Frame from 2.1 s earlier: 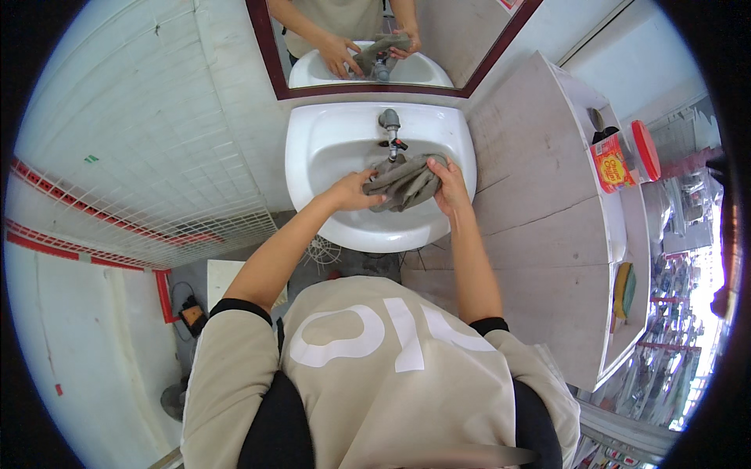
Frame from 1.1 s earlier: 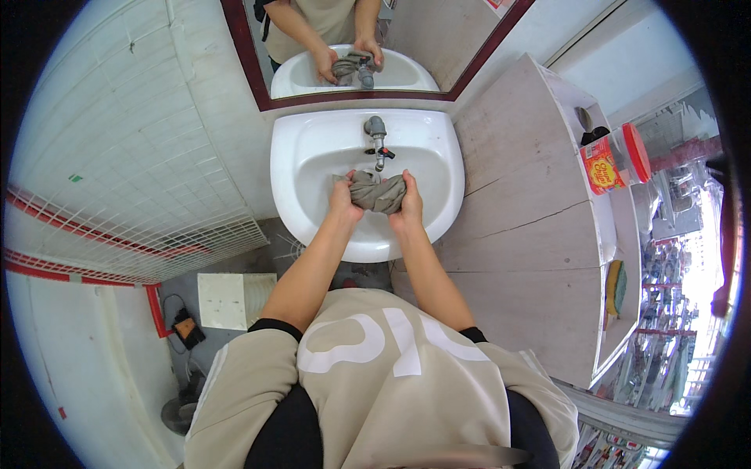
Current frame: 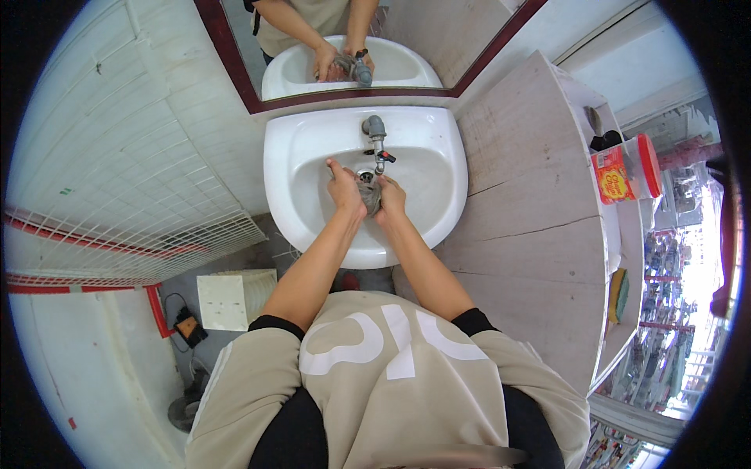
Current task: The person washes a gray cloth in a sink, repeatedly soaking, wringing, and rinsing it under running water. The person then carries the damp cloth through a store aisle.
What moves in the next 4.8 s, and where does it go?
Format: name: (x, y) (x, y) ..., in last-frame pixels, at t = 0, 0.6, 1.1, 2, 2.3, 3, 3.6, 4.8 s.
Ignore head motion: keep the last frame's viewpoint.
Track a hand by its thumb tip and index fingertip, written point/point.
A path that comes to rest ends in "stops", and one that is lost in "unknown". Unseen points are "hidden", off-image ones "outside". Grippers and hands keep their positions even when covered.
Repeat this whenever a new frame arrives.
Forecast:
gray cloth: (370, 196) (368, 194) (366, 190) (371, 191) (371, 191) (368, 194) (363, 192) (402, 183)
left hand: (328, 157)/(349, 176) (348, 160)/(352, 178) (360, 190)/(358, 196) (351, 163)/(351, 168) (338, 152)/(355, 175) (350, 151)/(358, 179) (351, 158)/(356, 179) (385, 179)/(371, 165)
right hand: (379, 176)/(377, 172) (372, 172)/(366, 175) (384, 157)/(390, 155) (390, 174)/(389, 168) (382, 179)/(375, 175) (372, 176)/(367, 177) (369, 170)/(364, 175) (419, 168)/(440, 160)

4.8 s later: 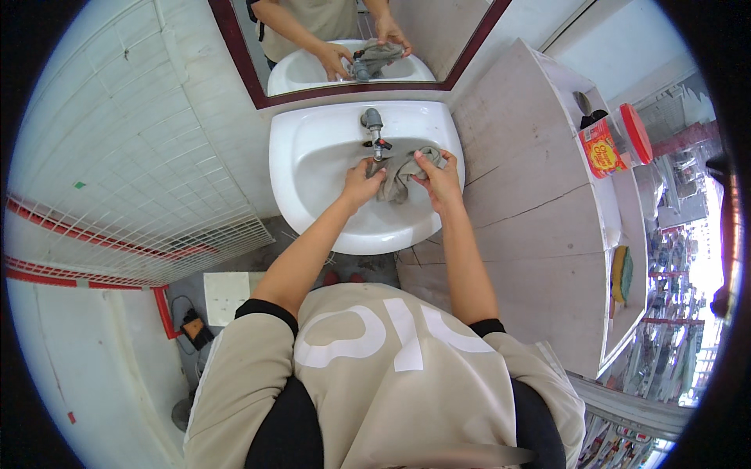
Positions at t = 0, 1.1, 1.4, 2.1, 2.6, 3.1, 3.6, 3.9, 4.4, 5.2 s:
gray cloth: (401, 175) (373, 183) (379, 178) (364, 177) (350, 177) (355, 178) (374, 181) (373, 187) (377, 192) (386, 182)
left hand: (385, 172)/(372, 160) (353, 198)/(353, 181) (341, 178)/(342, 172) (324, 172)/(324, 150) (299, 150)/(297, 152) (312, 150)/(305, 159) (347, 166)/(339, 166) (367, 165)/(362, 164) (360, 183)/(364, 177) (375, 174)/(371, 176)
right hand: (416, 157)/(437, 151) (408, 200)/(418, 180) (428, 171)/(426, 164) (397, 169)/(399, 162) (386, 167)/(386, 167) (406, 158)/(401, 156) (412, 153)/(407, 156) (396, 175)/(399, 171) (397, 176)/(399, 171) (401, 171)/(406, 165)

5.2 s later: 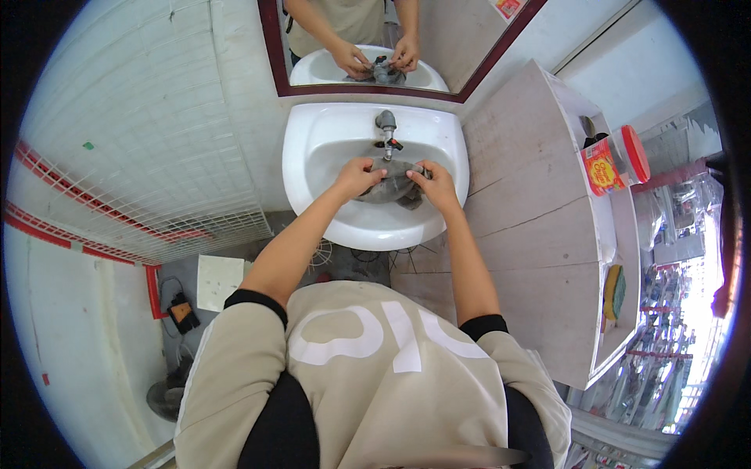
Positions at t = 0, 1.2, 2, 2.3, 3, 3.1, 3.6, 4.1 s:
left hand: (382, 175)/(378, 177) (376, 171)/(376, 178) (353, 165)/(346, 174) (366, 164)/(368, 185) (375, 160)/(387, 171) (377, 160)/(386, 173) (374, 168)/(386, 171) (381, 172)/(391, 180)
right hand: (408, 175)/(413, 170) (393, 167)/(399, 172) (413, 162)/(421, 151) (432, 168)/(433, 158) (408, 185)/(402, 179) (404, 187)/(396, 181) (405, 173)/(405, 167) (394, 162)/(390, 165)

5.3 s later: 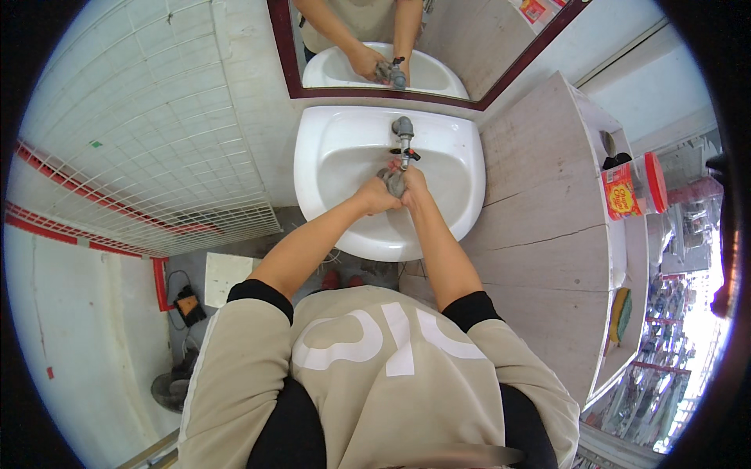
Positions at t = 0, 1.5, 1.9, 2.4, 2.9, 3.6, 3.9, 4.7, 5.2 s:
left hand: (402, 206)/(390, 196) (406, 193)/(407, 192) (398, 202)/(399, 199) (401, 203)/(394, 201) (393, 203)/(380, 196) (396, 171)/(403, 187) (406, 183)/(405, 193) (398, 200)/(386, 193) (403, 191)/(393, 184)

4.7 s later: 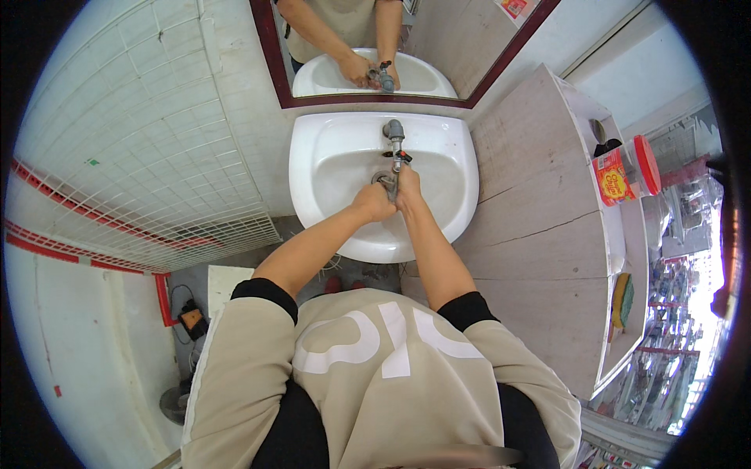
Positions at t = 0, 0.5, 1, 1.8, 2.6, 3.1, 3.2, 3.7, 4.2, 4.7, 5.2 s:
left hand: (394, 207)/(381, 200) (399, 197)/(388, 191) (399, 196)/(403, 203) (399, 204)/(384, 197) (393, 194)/(394, 180) (395, 199)/(391, 178) (392, 200)/(388, 177) (388, 177)/(394, 185) (394, 207)/(395, 193) (390, 200)/(385, 193) (394, 216)/(386, 204)
right hand: (397, 160)/(393, 165) (401, 161)/(395, 165) (404, 165)/(393, 170) (404, 163)/(398, 167) (419, 159)/(415, 162) (422, 163)/(412, 165) (419, 162)/(407, 163) (410, 157)/(405, 165) (403, 157)/(398, 159) (398, 171)/(394, 168) (394, 169)/(385, 167)

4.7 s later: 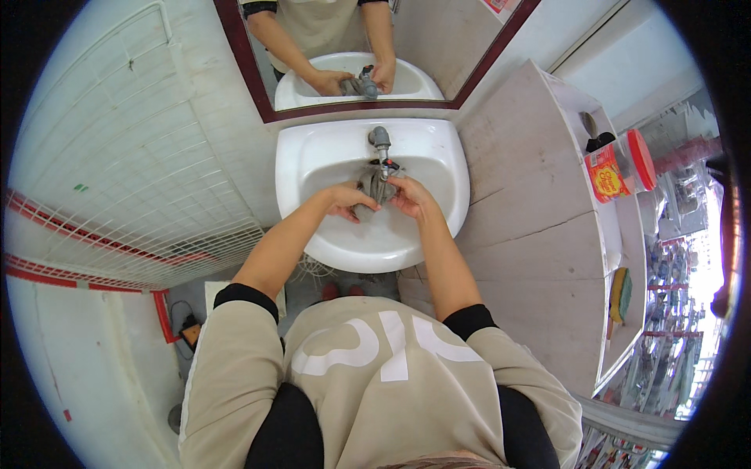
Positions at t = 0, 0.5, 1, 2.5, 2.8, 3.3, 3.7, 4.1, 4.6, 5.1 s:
left hand: (380, 208)/(375, 200) (385, 223)/(377, 211) (389, 217)/(387, 210) (379, 217)/(366, 211) (379, 218)/(370, 208) (383, 196)/(393, 207) (401, 213)/(396, 216) (393, 220)/(385, 218) (380, 216)/(367, 213) (390, 218)/(380, 199)
right hand: (387, 177)/(383, 174) (382, 175)/(373, 174) (392, 169)/(379, 168) (381, 170)/(377, 180) (381, 170)/(376, 175) (394, 171)/(383, 173) (389, 169)/(384, 173) (388, 167)/(385, 173) (378, 174)/(376, 181) (400, 168)/(398, 171)

